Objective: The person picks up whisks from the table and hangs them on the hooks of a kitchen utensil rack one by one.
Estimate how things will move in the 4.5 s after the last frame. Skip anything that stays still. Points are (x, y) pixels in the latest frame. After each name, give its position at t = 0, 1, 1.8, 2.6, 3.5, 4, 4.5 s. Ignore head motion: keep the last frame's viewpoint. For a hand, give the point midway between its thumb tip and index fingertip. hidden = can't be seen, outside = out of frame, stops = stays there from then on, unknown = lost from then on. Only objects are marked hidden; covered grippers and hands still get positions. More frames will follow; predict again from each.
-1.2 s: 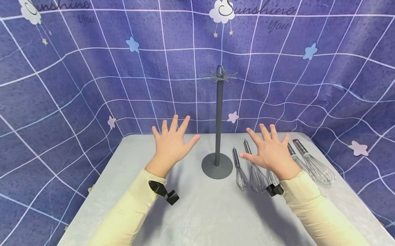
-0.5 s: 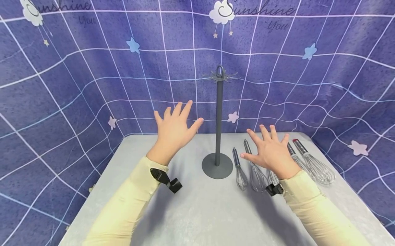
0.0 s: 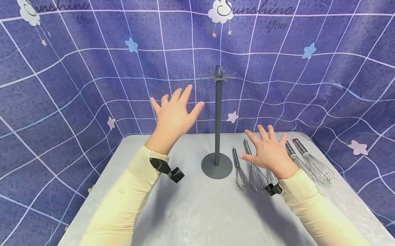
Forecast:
left hand: (193, 93) (200, 72) (214, 60) (220, 62) (220, 66) stops

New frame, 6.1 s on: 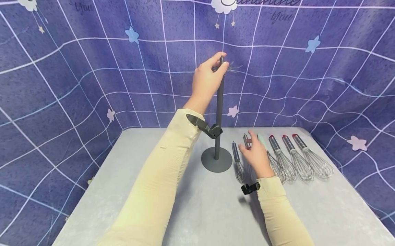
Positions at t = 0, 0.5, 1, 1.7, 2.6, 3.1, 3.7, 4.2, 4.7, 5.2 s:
small stainless steel whisk: (237, 163) (237, 163) (237, 163) (237, 163) (237, 163) (237, 163) (236, 160) (236, 159) (237, 157) (238, 153)
right hand: (241, 137) (236, 142) (234, 145) (232, 147) (233, 150) (233, 153) (232, 152) (233, 151) (233, 147) (234, 145)

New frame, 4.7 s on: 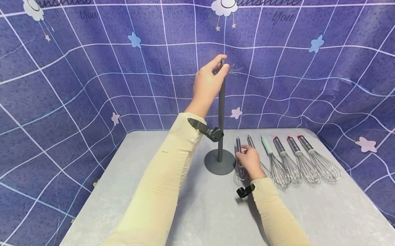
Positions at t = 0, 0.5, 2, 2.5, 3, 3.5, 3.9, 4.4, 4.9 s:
small stainless steel whisk: (239, 159) (240, 156) (244, 146) (246, 142) (248, 139) (249, 137) (249, 135) (247, 132) (247, 129)
right hand: (236, 149) (237, 147) (240, 138) (243, 133) (245, 130) (246, 128) (247, 127) (245, 124) (245, 122)

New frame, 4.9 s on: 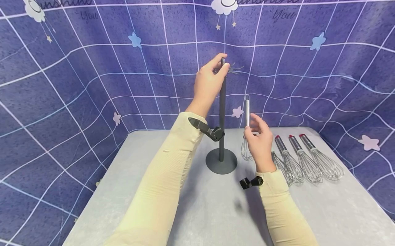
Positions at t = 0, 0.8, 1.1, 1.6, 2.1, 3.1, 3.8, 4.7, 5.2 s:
small stainless steel whisk: (248, 128) (247, 124) (247, 122) (247, 119) (247, 116) (246, 113) (245, 110) (243, 110) (241, 110)
right hand: (246, 121) (245, 116) (245, 114) (245, 111) (245, 109) (244, 105) (244, 104) (241, 104) (238, 104)

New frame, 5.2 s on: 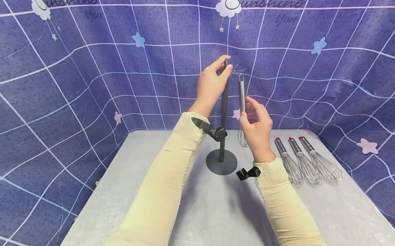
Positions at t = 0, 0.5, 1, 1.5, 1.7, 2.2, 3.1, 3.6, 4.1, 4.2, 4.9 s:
small stainless steel whisk: (243, 111) (242, 110) (241, 109) (240, 109) (240, 109) (239, 108) (237, 108) stops
right hand: (241, 105) (240, 105) (239, 105) (239, 105) (239, 106) (239, 107) (234, 106) (234, 107) (234, 108) (234, 108) (248, 111)

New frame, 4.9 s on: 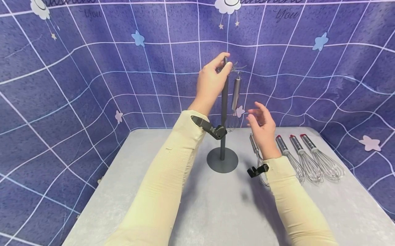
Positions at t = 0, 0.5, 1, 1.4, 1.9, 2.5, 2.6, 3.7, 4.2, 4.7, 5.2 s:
right hand: (248, 109) (257, 112) (261, 117) (261, 119) (261, 123) (259, 129) (259, 130) (258, 134) (256, 137) (255, 139) (253, 141)

